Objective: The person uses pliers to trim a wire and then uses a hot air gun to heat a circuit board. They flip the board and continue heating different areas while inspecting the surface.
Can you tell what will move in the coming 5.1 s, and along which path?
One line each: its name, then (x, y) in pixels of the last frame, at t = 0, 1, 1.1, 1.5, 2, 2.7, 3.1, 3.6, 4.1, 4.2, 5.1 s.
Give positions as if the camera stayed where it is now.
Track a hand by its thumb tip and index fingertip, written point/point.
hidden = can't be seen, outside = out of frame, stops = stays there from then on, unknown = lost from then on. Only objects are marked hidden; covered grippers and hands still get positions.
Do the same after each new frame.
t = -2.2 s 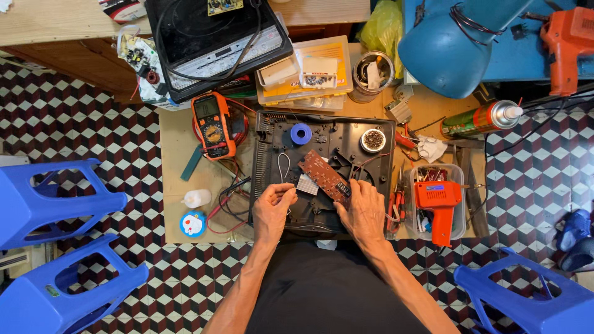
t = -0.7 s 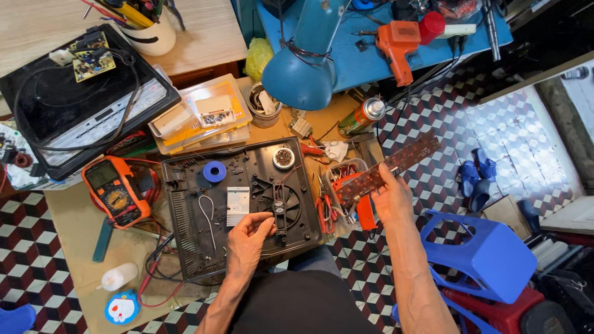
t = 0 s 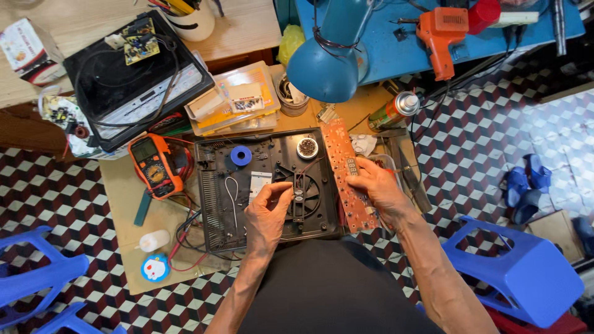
long brown and green circuit board: (349, 174) (328, 176) (328, 174) (328, 173) (324, 173) (322, 176) (324, 177) (326, 178) stops
left hand: (290, 192)/(289, 184) (321, 164)/(320, 154) (321, 161)/(317, 152) (319, 160)/(310, 139) (314, 160)/(312, 151) (314, 161)/(311, 155) (314, 165)/(310, 157) (316, 165)/(313, 154) (312, 165)/(309, 156) stops
right hand: (351, 175)/(345, 163) (331, 177)/(324, 163) (330, 177)/(323, 163) (331, 177)/(324, 162) (327, 179)/(322, 162) (325, 182)/(319, 165) (326, 187)/(320, 168) (327, 186)/(321, 166) (327, 184)/(319, 166) (327, 184)/(318, 166) (324, 185)/(315, 169)

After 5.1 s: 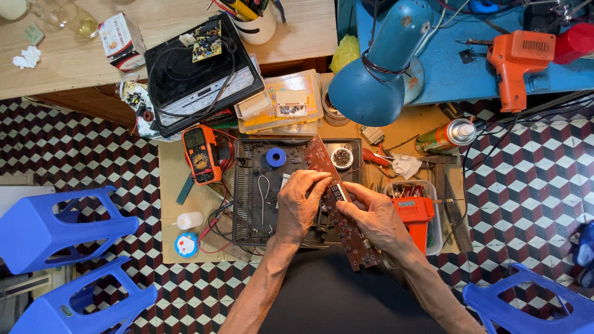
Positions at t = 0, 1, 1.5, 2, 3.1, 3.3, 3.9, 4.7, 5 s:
long brown and green circuit board: (340, 201) (344, 203) (353, 203) (355, 202) (344, 181) (344, 181) (340, 177) (335, 174) (333, 177)
left hand: (327, 181)/(326, 174) (331, 184)/(330, 174) (332, 179)/(334, 170) (331, 184)/(336, 172) (338, 184)/(339, 163) (338, 184)/(339, 163) (336, 180)/(338, 160) (331, 186)/(341, 161) (328, 188)/(335, 168)
right hand: (339, 205)/(334, 186) (340, 204)/(336, 184) (351, 191)/(342, 184) (358, 189)/(347, 184) (344, 195)/(350, 170) (343, 196)/(349, 170) (335, 196)/(346, 168) (365, 154)/(359, 146) (369, 160)/(364, 150)

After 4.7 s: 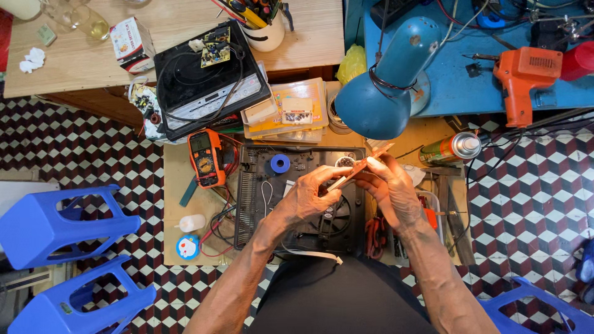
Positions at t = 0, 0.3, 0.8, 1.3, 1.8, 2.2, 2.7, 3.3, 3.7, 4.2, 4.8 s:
left hand: (339, 191)/(350, 167) (336, 194)/(343, 174) (338, 188)/(340, 175) (338, 188)/(342, 176) (337, 186)/(341, 173) stops
right hand: (374, 161)/(368, 153) (378, 167)/(373, 157) (373, 175)/(372, 163) stops

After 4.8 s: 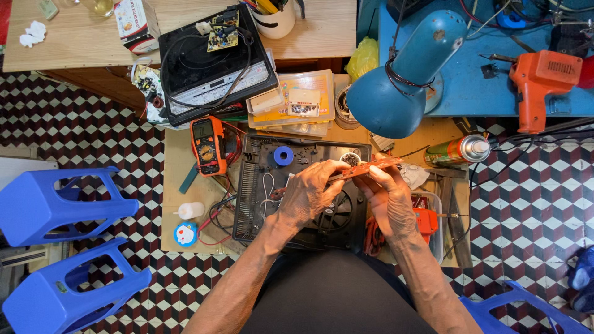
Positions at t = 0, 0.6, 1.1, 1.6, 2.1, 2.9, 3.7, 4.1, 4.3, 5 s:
long brown and green circuit board: (340, 175) (341, 173) (338, 173) (336, 174) (346, 181) (341, 180) (265, 203) (280, 204) (299, 207) (295, 196)
orange soldering gun with dark label: (426, 222) (426, 222) (426, 222) (426, 222) (426, 222) (426, 222) (417, 235) (418, 255) (391, 241) (382, 208)
left hand: (344, 181)/(346, 166) (342, 181)/(344, 163) (340, 187)/(340, 157) (337, 192)/(340, 165) (344, 192)/(341, 176) (333, 189)/(334, 179) (265, 197)/(267, 187) (279, 202)/(280, 191) (299, 203)/(299, 195) (296, 188)/(298, 178)
right hand: (376, 173)/(375, 157) (376, 175)/(375, 158) (375, 186)/(377, 153) (377, 189)/(377, 157) (379, 172)/(375, 154) (389, 197)/(398, 184) (419, 256)/(438, 245) (388, 252)/(397, 241) (364, 242)/(374, 236) (363, 218)/(364, 222)

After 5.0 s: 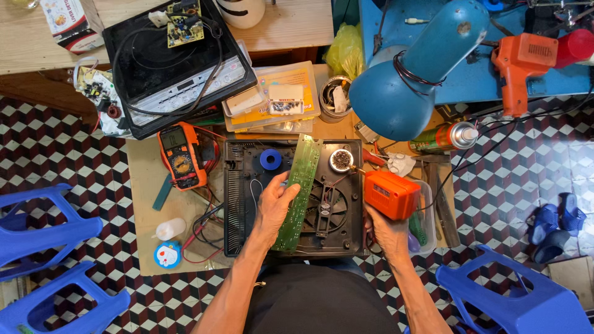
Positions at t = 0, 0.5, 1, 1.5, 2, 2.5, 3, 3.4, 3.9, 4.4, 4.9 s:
long brown and green circuit board: (296, 194) (297, 187) (323, 184) (335, 179) (306, 160) (304, 168) stops
orange soldering gun with dark label: (391, 195) (395, 194) (381, 198) (391, 193) (390, 191) (388, 190) (387, 189) (386, 188) stops
left hand: (297, 187)/(294, 173) (298, 180)/(295, 168) (322, 175)/(325, 164) (338, 169)/(337, 155) (305, 154)/(301, 144) (303, 160)/(301, 151) stops
right hand: (368, 205)/(369, 208) (368, 204)/(368, 206) (375, 218)/(365, 207) (366, 206)/(367, 211) (364, 202)/(365, 204) stops

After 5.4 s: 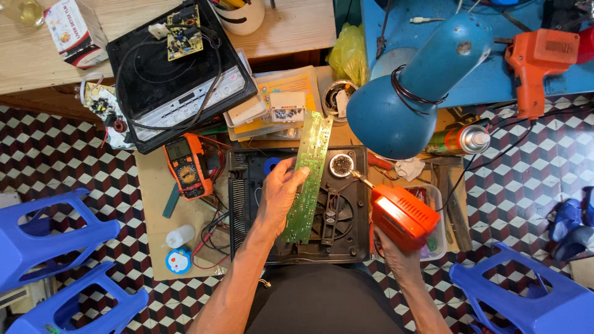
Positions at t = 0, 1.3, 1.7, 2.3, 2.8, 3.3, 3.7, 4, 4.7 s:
long brown and green circuit board: (307, 178) (342, 177) stops
orange soldering gun with dark label: (404, 216) (440, 235) (432, 220) (427, 216) (426, 214) stops
left hand: (307, 170)/(305, 159) (341, 171)/(341, 159) stops
right hand: (376, 229)/(378, 220) (394, 241)/(392, 234) (391, 231)/(388, 223) (387, 230)/(384, 222) (386, 226)/(383, 218) stops

